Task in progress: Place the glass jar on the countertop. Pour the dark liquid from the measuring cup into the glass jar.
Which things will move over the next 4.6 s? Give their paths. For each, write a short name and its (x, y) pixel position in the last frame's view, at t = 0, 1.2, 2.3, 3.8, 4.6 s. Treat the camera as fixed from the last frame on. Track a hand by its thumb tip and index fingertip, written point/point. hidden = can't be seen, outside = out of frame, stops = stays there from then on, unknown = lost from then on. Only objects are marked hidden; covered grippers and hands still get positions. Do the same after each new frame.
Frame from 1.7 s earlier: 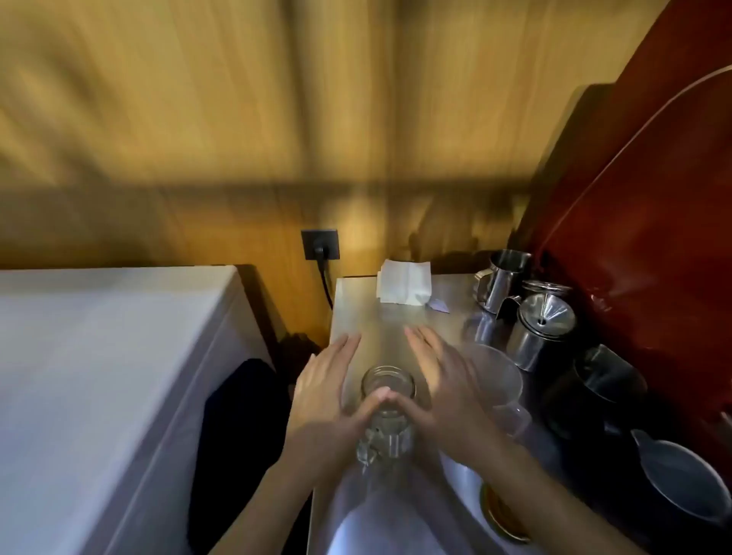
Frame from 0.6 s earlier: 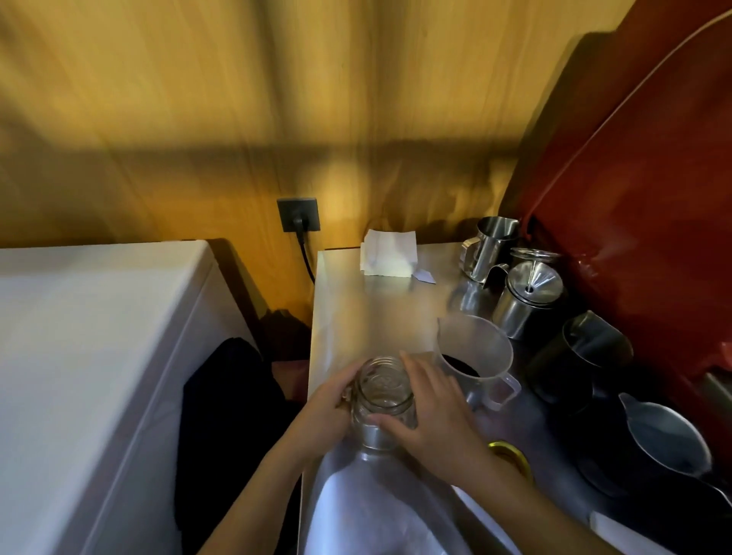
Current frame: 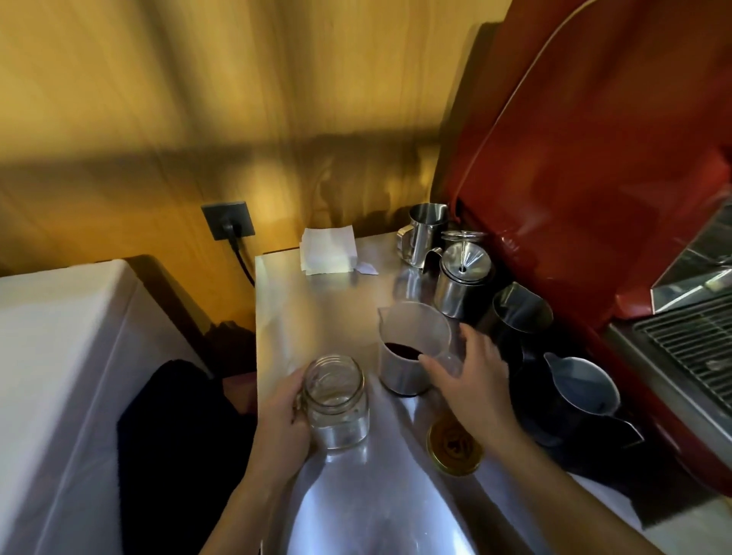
clear plastic measuring cup: (412, 348) (411, 344) (386, 336) (357, 335) (350, 328)
left hand: (314, 405)/(334, 362) (355, 434)/(319, 366) (370, 426)/(328, 372) stops
right hand: (421, 357)/(452, 324) (442, 305)/(434, 308) (365, 309)/(372, 295) (334, 344)/(347, 316) (332, 346)/(345, 320)

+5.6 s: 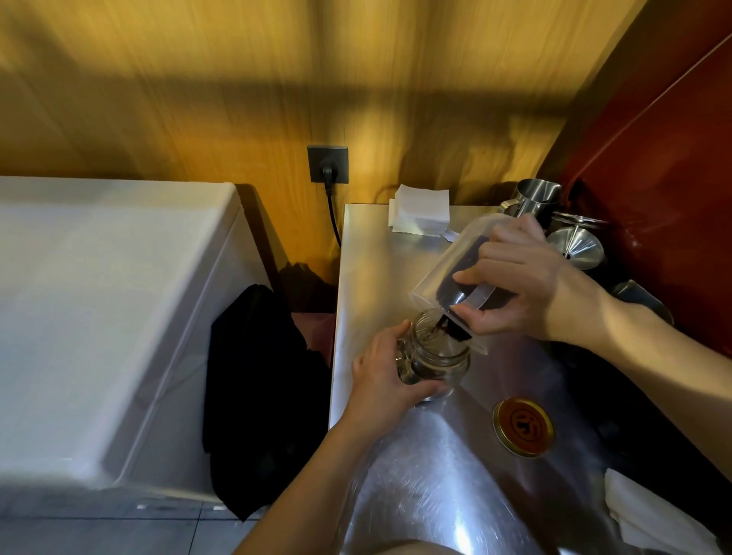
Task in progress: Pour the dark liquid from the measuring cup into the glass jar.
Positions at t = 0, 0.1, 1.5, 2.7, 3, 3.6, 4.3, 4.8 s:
clear plastic measuring cup: (474, 280) (473, 281) (471, 284) (464, 287) stops
right hand: (446, 293)/(460, 275) (444, 295)/(460, 277) (445, 303)/(461, 287) (440, 308)/(453, 292) (443, 310)/(456, 292) (441, 319)/(454, 294) (442, 322)/(455, 300) (445, 327)/(455, 306)

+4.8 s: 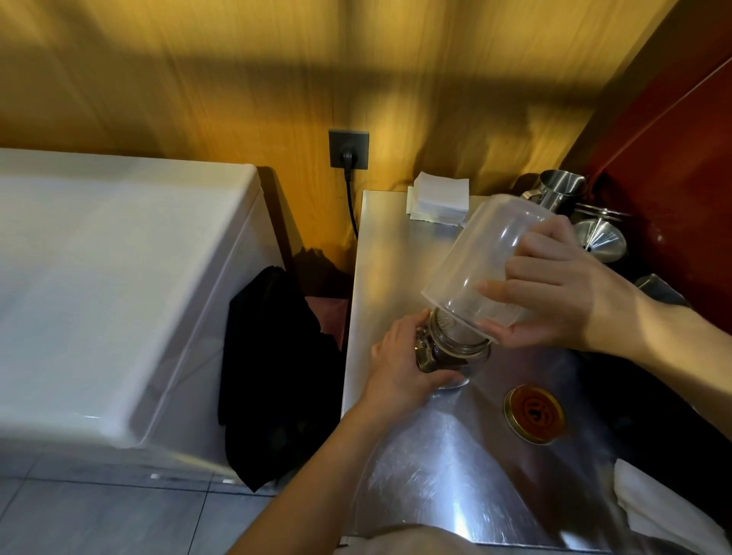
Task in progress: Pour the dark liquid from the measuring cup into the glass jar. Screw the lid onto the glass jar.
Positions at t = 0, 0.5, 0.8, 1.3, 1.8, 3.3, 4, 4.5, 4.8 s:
clear plastic measuring cup: (488, 267) (501, 275) (514, 289) (532, 300) (526, 310) (526, 302) stops
gold metal jar lid: (534, 414) (534, 414) (534, 414) (534, 414) (534, 414) (508, 347) (462, 324) stops
left hand: (466, 372)/(432, 315) (465, 375)/(430, 313) (467, 376)/(433, 314) (462, 379)/(432, 317) (457, 383)/(430, 317) (452, 385)/(436, 320) (448, 371)/(431, 324) (437, 368)/(430, 327) (434, 370)/(426, 331)
right hand: (467, 306)/(477, 286) (481, 296)/(493, 275) (519, 274)/(525, 260) (584, 282)/(577, 307) (568, 313)/(557, 322) (480, 370)/(506, 312) (444, 349)/(441, 292) (461, 354)/(431, 298) (449, 362)/(427, 289)

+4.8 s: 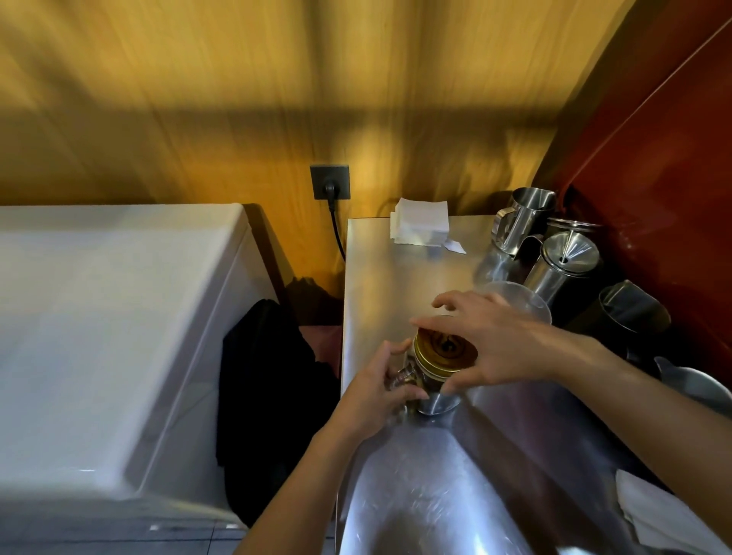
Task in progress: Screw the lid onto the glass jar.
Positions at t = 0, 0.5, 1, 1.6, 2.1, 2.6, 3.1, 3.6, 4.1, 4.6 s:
left hand: (427, 392)/(415, 353) (430, 388)/(415, 343) (427, 387)/(415, 344) (427, 388)/(416, 345) (427, 389)/(414, 342) (429, 389)/(416, 343) (445, 403)/(417, 338) (455, 405)/(439, 345) (459, 399)/(433, 343) (464, 404)/(433, 348)
right hand: (438, 384)/(411, 313) (454, 369)/(414, 313) (419, 374)/(436, 319) (430, 382)/(410, 322) (422, 369)/(433, 318) (420, 365)/(419, 309) (445, 380)/(412, 327) (426, 379)/(428, 335) (421, 378)/(429, 336) (419, 379)/(434, 341)

